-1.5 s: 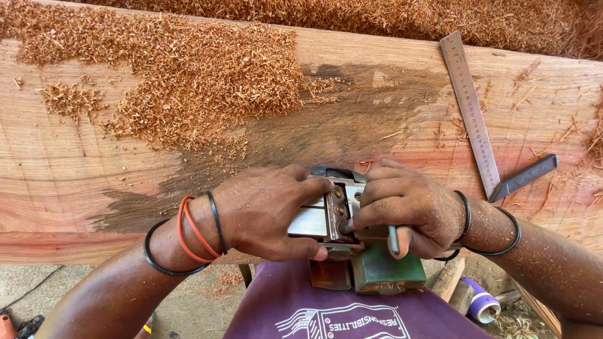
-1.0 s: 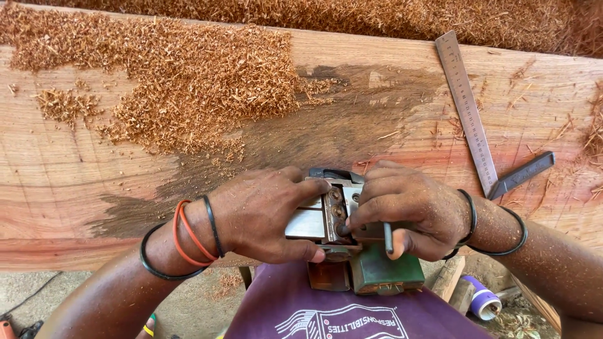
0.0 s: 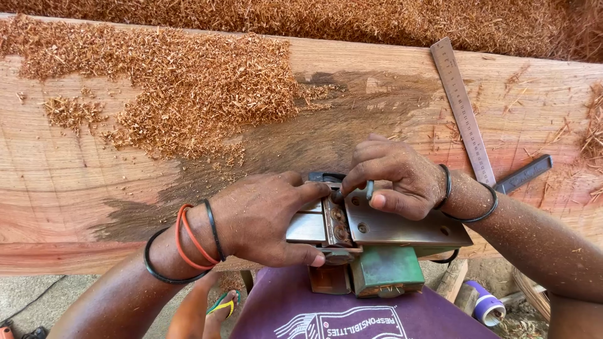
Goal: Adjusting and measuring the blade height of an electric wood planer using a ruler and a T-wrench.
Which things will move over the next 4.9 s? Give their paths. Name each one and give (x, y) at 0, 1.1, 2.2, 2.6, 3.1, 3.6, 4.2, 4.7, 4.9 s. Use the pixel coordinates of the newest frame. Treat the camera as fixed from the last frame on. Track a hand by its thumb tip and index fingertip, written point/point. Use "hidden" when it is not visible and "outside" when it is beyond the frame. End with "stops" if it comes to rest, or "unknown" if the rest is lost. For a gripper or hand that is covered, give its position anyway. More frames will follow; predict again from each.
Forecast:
metal T-wrench: (367, 189) (360, 189) (367, 202) (361, 205) (351, 210) (345, 213) (345, 214) (388, 225) (388, 225)
left hand: (317, 266)/(325, 190) (319, 266)/(323, 201) (323, 265)/(308, 217) (317, 266)/(308, 215) (316, 266)/(305, 217) (320, 267)/(305, 213) (319, 270)/(322, 206) stops
right hand: (375, 206)/(349, 195) (373, 195)/(352, 188) (364, 185)/(365, 133) (397, 209)/(342, 170) (350, 235)/(346, 188) (339, 203)/(358, 195) (339, 230)/(356, 204) (337, 219)/(359, 207) (335, 214)/(352, 204)

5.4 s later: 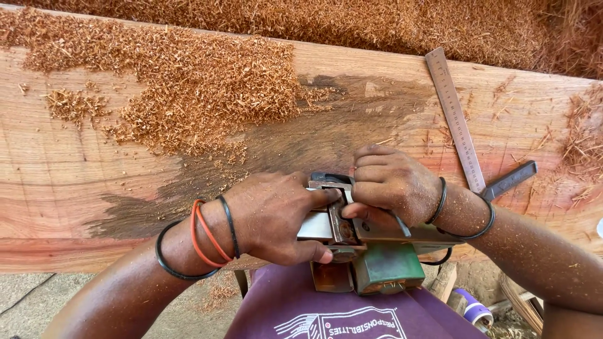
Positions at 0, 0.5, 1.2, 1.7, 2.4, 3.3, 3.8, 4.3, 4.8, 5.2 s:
metal T-wrench: (398, 220) (394, 221) (393, 189) (377, 183) (357, 186) (376, 202) (368, 216) stops
left hand: (325, 262)/(335, 203) (324, 262)/(331, 203) (325, 261)/(315, 193) (325, 262)/(330, 194) (325, 261)/(325, 199) (326, 257)/(340, 190) (329, 254)/(340, 195) (331, 256)/(340, 197) stops
right hand: (346, 219)/(367, 200) (342, 206)/(370, 200) (356, 192)/(365, 172) (344, 195)/(367, 180) (370, 186)/(355, 179) (406, 198)/(375, 193) (398, 224)/(367, 213) (371, 200)/(360, 211) (369, 199)/(363, 205) (373, 194)/(369, 200)

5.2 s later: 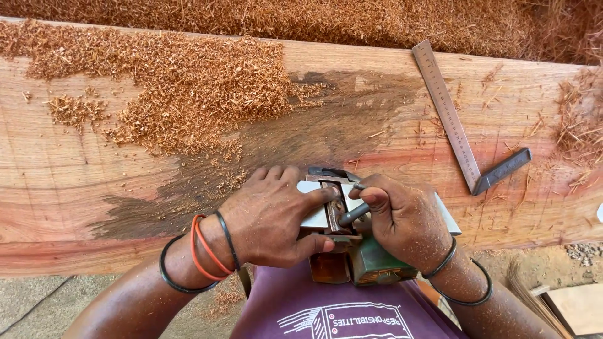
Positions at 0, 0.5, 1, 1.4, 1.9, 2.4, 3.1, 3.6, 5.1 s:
green electric wood planer: (363, 230) (364, 232) (369, 230) (371, 224) (373, 226) (376, 229) (370, 223) stops
metal T-wrench: (357, 212) (357, 211) (370, 202) (422, 176) (422, 175) (405, 182) (374, 175) (354, 177) (359, 181)
left hand: (328, 249)/(336, 195) (329, 249)/(336, 195) (331, 245)/(347, 180) (314, 245)/(350, 222) (313, 248)/(354, 222) (316, 252)/(345, 228) (312, 248)/(346, 223) (311, 247)/(341, 224) (312, 254)/(340, 230)
right hand: (364, 188)/(361, 195) (364, 186)/(364, 195) (371, 205)/(368, 199) (469, 168)/(424, 168) (465, 168)/(423, 167) (441, 176)/(410, 172) (389, 182)/(376, 166) (369, 176)/(357, 170) (377, 185)/(359, 177)

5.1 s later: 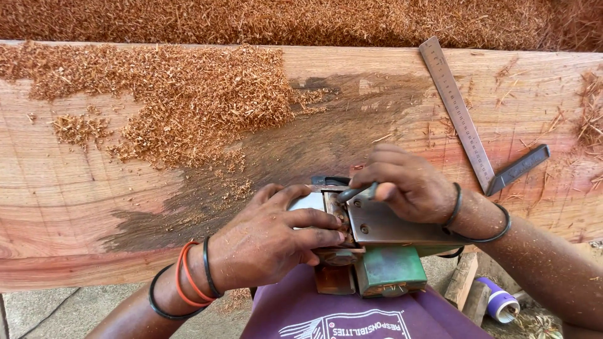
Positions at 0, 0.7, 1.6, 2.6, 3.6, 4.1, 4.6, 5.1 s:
metal T-wrench: (358, 191) (351, 207) (371, 234) (380, 235) (377, 237) (416, 191) (433, 188) (412, 174)
left hand: (313, 266)/(341, 243) (311, 264)/(337, 243) (311, 265)/(336, 241) (310, 264)/(333, 242) (309, 263)/(333, 240) (310, 262)/(347, 227) (312, 262)/(339, 240) (314, 261)/(339, 238)
right hand: (375, 197)/(360, 186) (363, 202)/(351, 203) (390, 247)/(363, 228) (390, 267)/(353, 231) (389, 267)/(354, 229) (482, 237)/(411, 200) (498, 202)/(426, 181) (436, 175)/(416, 166)

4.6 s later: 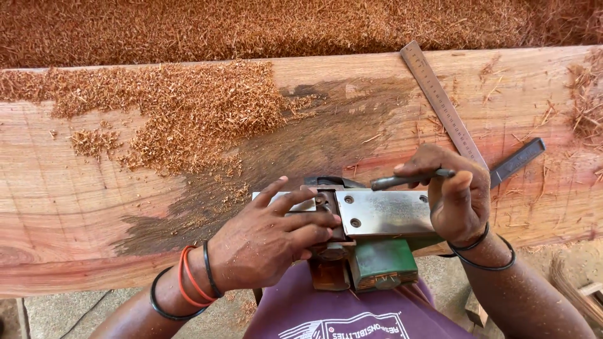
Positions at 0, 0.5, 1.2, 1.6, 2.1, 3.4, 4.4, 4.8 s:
metal T-wrench: (410, 178) (401, 169) (362, 180) (345, 178) (336, 181) (333, 189) (332, 204) (344, 214)
left hand: (304, 259)/(329, 236) (306, 257)/(328, 233) (307, 263)/(340, 226) (307, 259)/(335, 231) (307, 262)/(334, 234) (310, 270)/(333, 244) (309, 266)/(327, 240) (310, 265)/(327, 234)
right hand: (464, 183)/(406, 174) (413, 166)/(396, 161) (378, 190)/(366, 176) (363, 188)/(353, 176) (358, 187)/(352, 181) (354, 189)/(343, 185) (354, 208)/(342, 207) (376, 223)/(355, 215)

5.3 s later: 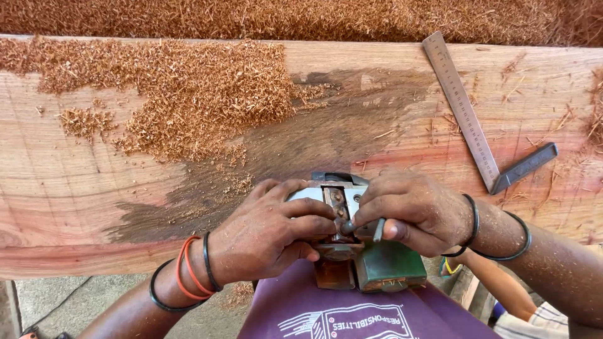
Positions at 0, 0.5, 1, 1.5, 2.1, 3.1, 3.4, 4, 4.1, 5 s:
green electric wood planer: (367, 236) (365, 236) (366, 238) (377, 237) (383, 241) (387, 240) (386, 237) stops
metal T-wrench: (367, 225) (359, 223) (367, 230) (505, 219) (556, 306) stops
steel try square ruler with black handle: (470, 122) (470, 122) (470, 122) (470, 122) (478, 112) (403, 190) (400, 191) (399, 189) (400, 190) (395, 185)
left hand: (313, 261)/(335, 232) (314, 262)/(333, 236) (315, 260)/(334, 231) (309, 262)/(338, 234) (323, 253)/(358, 208) (328, 251)/(350, 237) (321, 247)/(347, 234) stops
right hand: (383, 233)/(359, 224) (369, 212)/(358, 217) (365, 207)/(362, 212) (459, 122)/(446, 132) (473, 143)/(496, 129) (411, 178)/(411, 160) (409, 180)/(411, 162) (408, 180)/(411, 160) (408, 181)/(411, 161) (406, 177)/(408, 157)

